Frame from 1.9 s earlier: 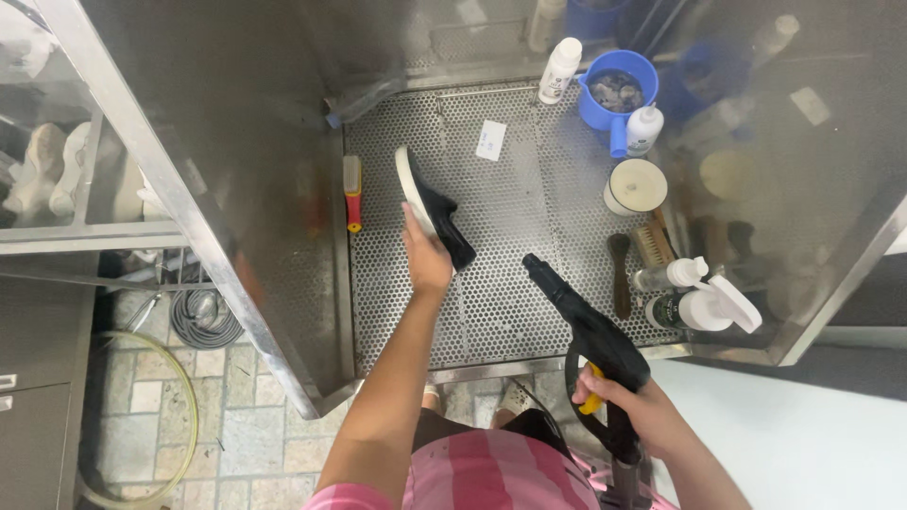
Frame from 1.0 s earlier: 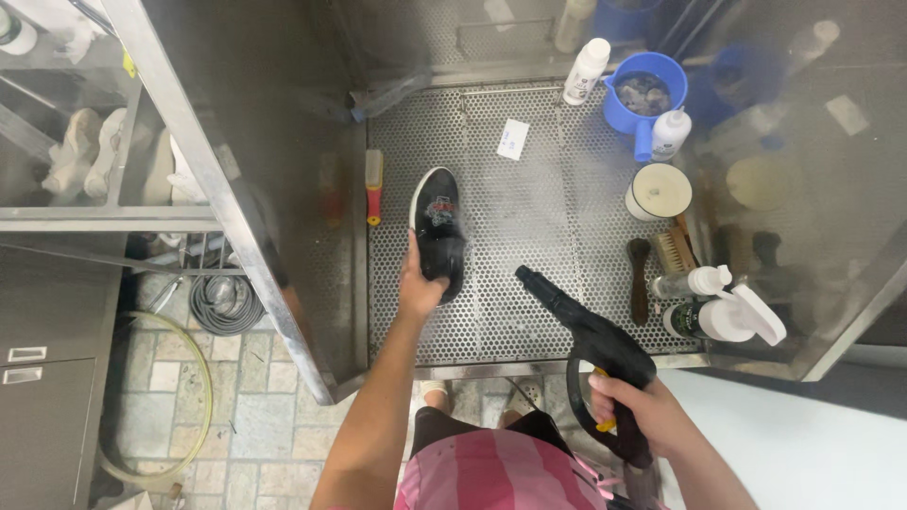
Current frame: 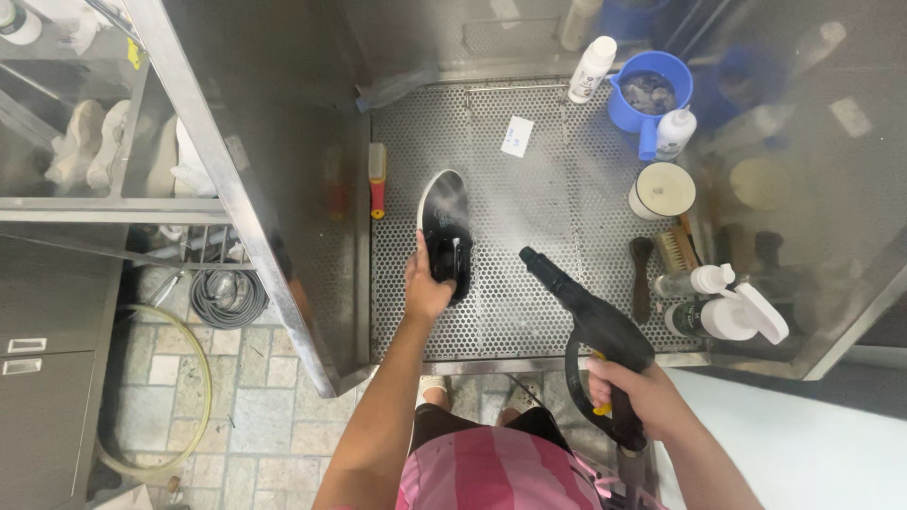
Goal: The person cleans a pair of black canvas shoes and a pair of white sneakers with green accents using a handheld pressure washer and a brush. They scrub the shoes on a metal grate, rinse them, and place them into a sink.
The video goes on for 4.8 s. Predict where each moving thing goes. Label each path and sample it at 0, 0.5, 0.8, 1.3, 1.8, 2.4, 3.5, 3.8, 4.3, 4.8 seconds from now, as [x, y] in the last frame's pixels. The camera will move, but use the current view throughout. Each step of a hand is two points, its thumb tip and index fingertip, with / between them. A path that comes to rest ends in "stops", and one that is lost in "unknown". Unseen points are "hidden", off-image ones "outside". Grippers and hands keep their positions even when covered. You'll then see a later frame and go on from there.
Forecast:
black slip-on shoe with tiger embroidery: [445, 234] [448, 237] [463, 246] [484, 266] [480, 266] [480, 266] [480, 265] [482, 265] [487, 268] [504, 259]
black spray gun with yellow trigger: [604, 331] [606, 351] [585, 366] [558, 323] [549, 310] [552, 310] [553, 308] [554, 309] [555, 317] [643, 373]
left hand: [451, 284]/[412, 231] [455, 282]/[414, 236] [471, 276]/[438, 260] [491, 305]/[511, 240] [492, 304]/[513, 261] [494, 303]/[511, 262] [493, 301]/[509, 262] [494, 302]/[510, 261] [491, 304]/[511, 252] [503, 284]/[487, 245]
right hand: [591, 362]/[596, 373] [590, 384]/[590, 388] [570, 399]/[569, 400] [550, 350]/[549, 348] [541, 334]/[543, 337] [544, 335]/[548, 341] [544, 336]/[550, 343] [546, 337]/[552, 344] [548, 348]/[546, 344] [623, 406]/[623, 396]

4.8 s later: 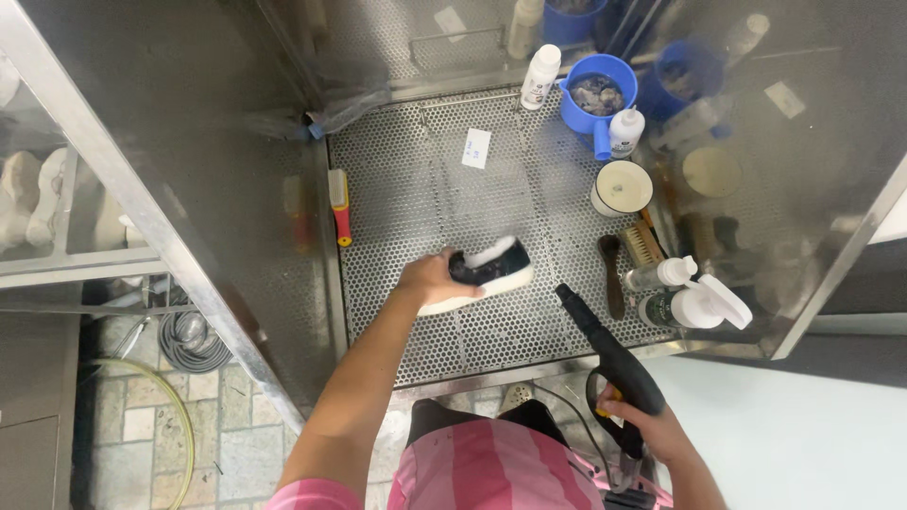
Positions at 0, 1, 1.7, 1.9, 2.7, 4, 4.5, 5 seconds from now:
black slip-on shoe with tiger embroidery: [476, 273] [443, 272] [440, 305] [453, 348] outside outside outside outside
black spray gun with yellow trigger: [624, 371] [591, 353] [569, 251] stops
left hand: [477, 299]/[458, 261] [420, 243]/[457, 255] [448, 320]/[430, 299] [456, 372]/[428, 339] outside outside [5, 231]/outside [20, 231]/[21, 215]
right hand: [608, 406]/[607, 395] [580, 377]/[581, 370] [537, 300]/[558, 253] [488, 327]/[468, 305] outside/[98, 498] [17, 294]/[40, 272] [132, 312]/[155, 297] [88, 251]/[103, 227]

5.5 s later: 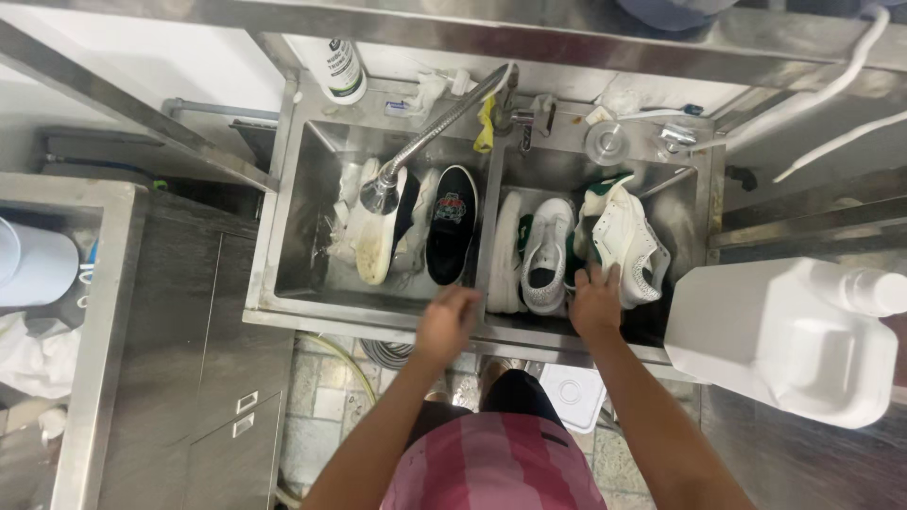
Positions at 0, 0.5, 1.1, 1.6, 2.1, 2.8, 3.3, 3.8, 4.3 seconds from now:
white sneaker with green accents: [624, 241] [628, 268] [634, 283] [653, 328] [653, 453] outside outside outside hidden
white sneaker with green accents: [507, 252] [507, 252] [522, 239] [540, 234] [536, 352] outside outside outside hidden
light grey-white sneaker: [547, 255] [553, 252] [577, 255] stops
left hand: [470, 305]/[474, 295] [562, 299]/[556, 284] [536, 288]/[497, 245] [544, 271]/[513, 216] [502, 375]/[514, 333] outside outside outside outside
right hand: [572, 299]/[583, 271] [619, 331]/[647, 323] [637, 360]/[660, 348] [685, 410]/[689, 401] outside outside outside outside outside

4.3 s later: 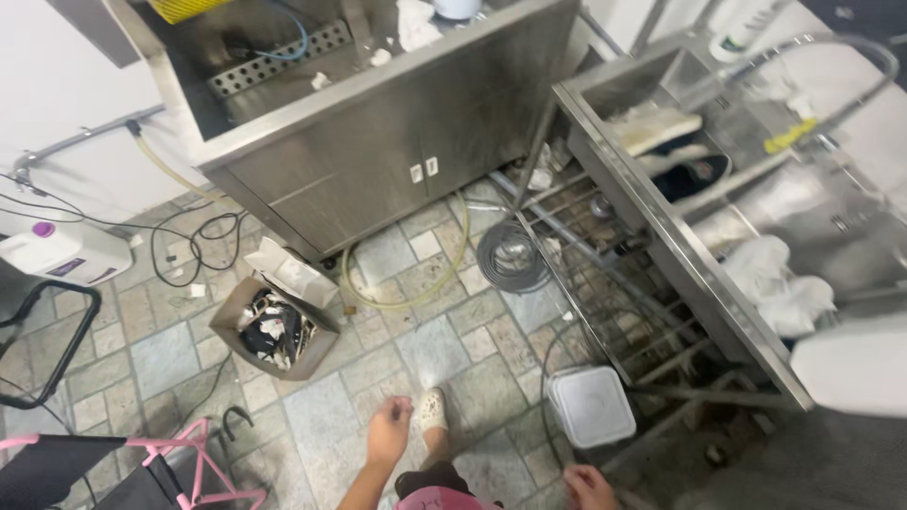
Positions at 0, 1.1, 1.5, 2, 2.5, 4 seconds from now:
small white sponge: [380, 57] [380, 57] [385, 51] [404, 68] [411, 64] [411, 64]
left hand: [409, 401]/[408, 397] [384, 34]/[388, 37] [379, 49]/[377, 48] [403, 65]/[400, 60] [336, 75]/[328, 66] [502, 6]/[498, 4]
right hand: [575, 453]/[574, 452] [479, 77]/[477, 76] [477, 71]/[478, 70] [470, 61]/[473, 62] [466, 57]/[469, 61] [635, 205]/[643, 205]

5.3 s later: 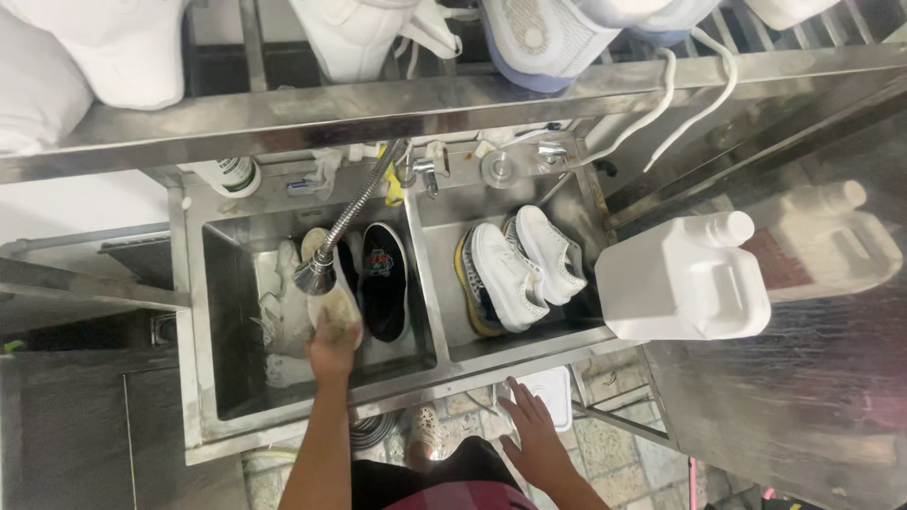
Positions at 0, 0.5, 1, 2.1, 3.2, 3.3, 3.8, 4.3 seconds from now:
black slip-on shoe with tiger embroidery: [332, 290] [304, 308] stops
left hand: [350, 326]/[331, 313] outside outside outside outside outside outside outside
right hand: [503, 439]/[500, 402] [387, 419]/[378, 403] outside outside outside outside outside outside

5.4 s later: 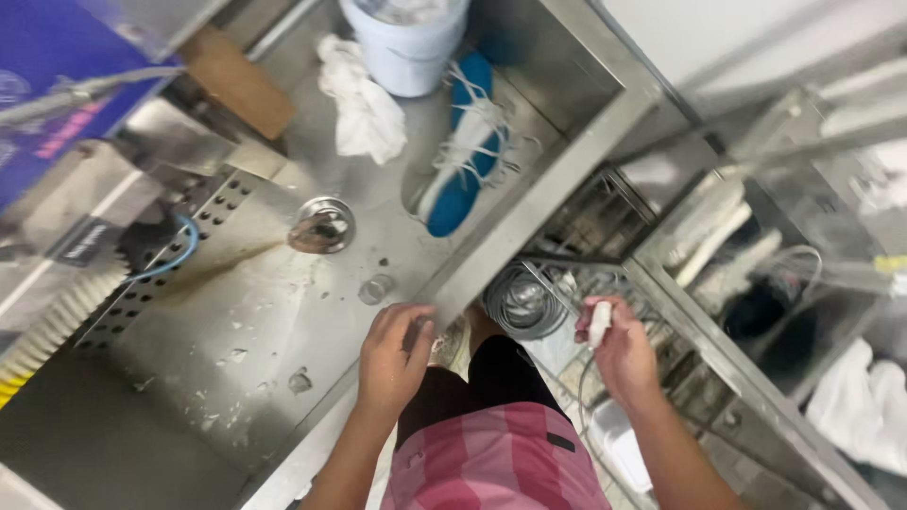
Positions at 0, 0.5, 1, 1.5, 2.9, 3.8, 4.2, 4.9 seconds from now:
small white sponge: [599, 323] outside outside outside outside outside outside outside
left hand: [431, 329]/[430, 313] outside outside outside outside outside outside outside
right hand: [616, 314]/[592, 307] outside outside outside outside outside outside outside

